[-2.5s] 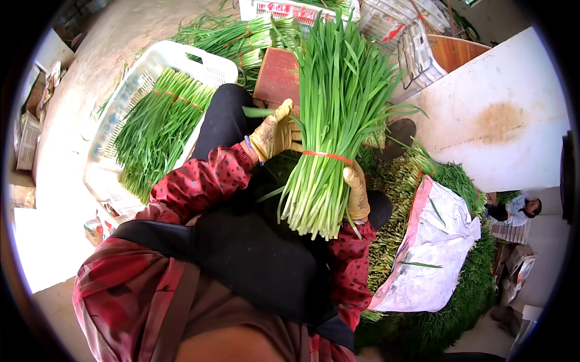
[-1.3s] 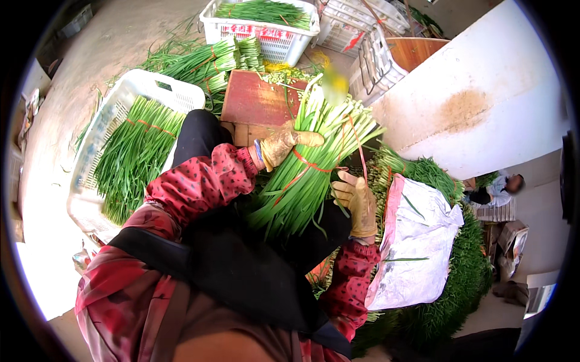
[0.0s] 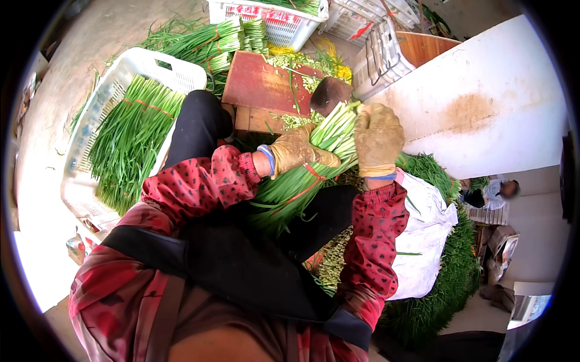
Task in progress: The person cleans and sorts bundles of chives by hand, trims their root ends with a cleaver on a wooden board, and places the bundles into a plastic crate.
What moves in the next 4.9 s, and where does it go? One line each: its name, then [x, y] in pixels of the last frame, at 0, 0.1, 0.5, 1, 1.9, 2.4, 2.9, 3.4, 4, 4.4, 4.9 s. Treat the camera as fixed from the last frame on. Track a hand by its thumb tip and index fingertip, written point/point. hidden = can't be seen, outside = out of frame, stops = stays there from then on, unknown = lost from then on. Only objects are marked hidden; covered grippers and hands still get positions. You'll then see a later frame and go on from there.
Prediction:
chive bundle tied with red band: [308, 174] [305, 169] [299, 172] [301, 181] [285, 151] [300, 153] [300, 154] [312, 149] [296, 142] [310, 115] [305, 73]
left hand: [334, 165]/[320, 133] [331, 160]/[322, 133] [324, 167]/[329, 138] [315, 174]/[330, 146] [288, 116]/[305, 116] [305, 128]/[315, 112] [319, 138]/[328, 112] [321, 142]/[310, 91] [306, 145]/[310, 103] [280, 53]/[294, 50] [258, 73]/[267, 72]
right hand: [360, 115]/[366, 115] [395, 116]/[398, 115] [341, 137]/[338, 129] [341, 150]/[344, 147] [317, 155]/[336, 133] [407, 125]/[401, 125] [390, 120]/[389, 114] [322, 152]/[322, 134] [318, 126]/[312, 119] [419, 140]/[420, 129] [412, 160]/[412, 150]

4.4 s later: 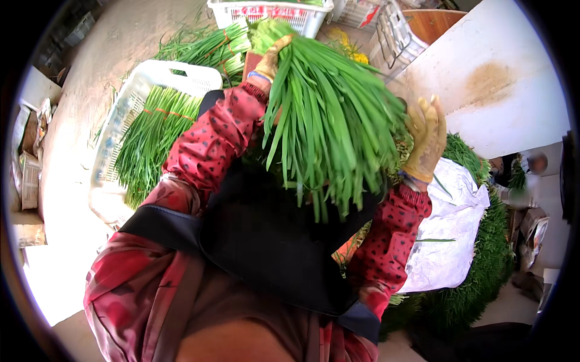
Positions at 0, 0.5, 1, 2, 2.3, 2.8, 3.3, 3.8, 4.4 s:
chive bundle tied with red band: [319, 100] [310, 60] [322, 64] [303, 71] [297, 72] [320, 63] [328, 64] [339, 72] [326, 75]
left hand: [277, 43]/[291, 38] [263, 68]/[273, 65] [270, 72]/[280, 70] [275, 88]/[285, 85] [279, 149]/[287, 143] [282, 104]/[294, 104] [283, 78]/[294, 76] [286, 75]/[297, 74] [268, 60]/[278, 62]
right hand: [432, 108]/[433, 97] [426, 127]/[425, 117] [327, 111]/[324, 103] [335, 91]/[360, 56] [261, 131]/[240, 107] [257, 188]/[246, 175] [416, 163]/[409, 144] [368, 93]/[356, 95] [326, 129]/[333, 134]

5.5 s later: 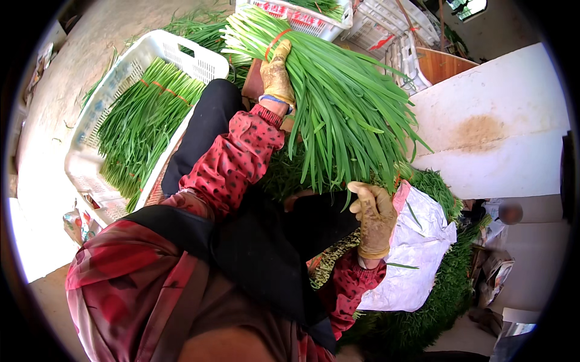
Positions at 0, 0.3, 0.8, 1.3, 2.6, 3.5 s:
chive bundle tied with red band: [324, 89] [325, 84] [325, 93] [322, 148] [266, 73] [261, 76]
rusty cleaver: hidden hidden hidden [355, 88] [343, 112] [353, 89]
left hand: [286, 44]/[286, 43] [292, 42]/[288, 41] [332, 89]/[319, 54] [319, 172]/[333, 110] [304, 111]/[322, 83] [305, 108]/[313, 86]
right hand: [358, 190]/[357, 187] [307, 177]/[305, 179] [290, 175]/[307, 145] [319, 152]/[350, 128] [336, 134]/[336, 134] [341, 123]/[350, 122]

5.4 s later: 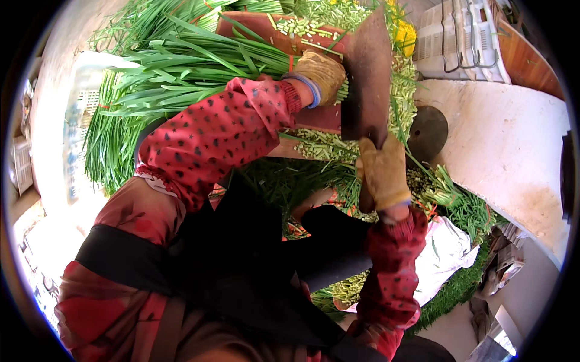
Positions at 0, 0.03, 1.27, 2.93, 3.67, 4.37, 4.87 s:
chive bundle tied with red band: [240, 65] [240, 64] [231, 68] [266, 249] [233, 237] [250, 240] [249, 261]
rusty cleaver: [367, 83] [365, 80] [378, 117] stops
left hand: [324, 95]/[326, 80] [326, 95]/[328, 79] [279, 100]/[304, 50] [221, 276]/[288, 180] [202, 242]/[245, 166] [217, 241]/[277, 191] [224, 245]/[294, 227]
right hand: [354, 141]/[362, 143] [351, 138]/[360, 137] [333, 98]/[339, 104] [258, 272]/[318, 205] [395, 288]/[426, 266] unknown

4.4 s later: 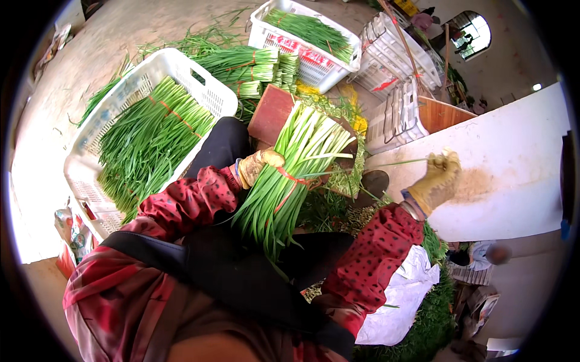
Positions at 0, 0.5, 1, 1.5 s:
chive bundle tied with red band: [288, 179] [291, 183] [292, 184] [270, 133]
left hand: [279, 163]/[307, 154] [282, 167]/[316, 169] [293, 171]/[310, 173] [249, 97]/[258, 98]
right hand: [454, 157]/[448, 152] [338, 135]/[344, 127] [326, 140]/[332, 132] [278, 188]/[306, 148]

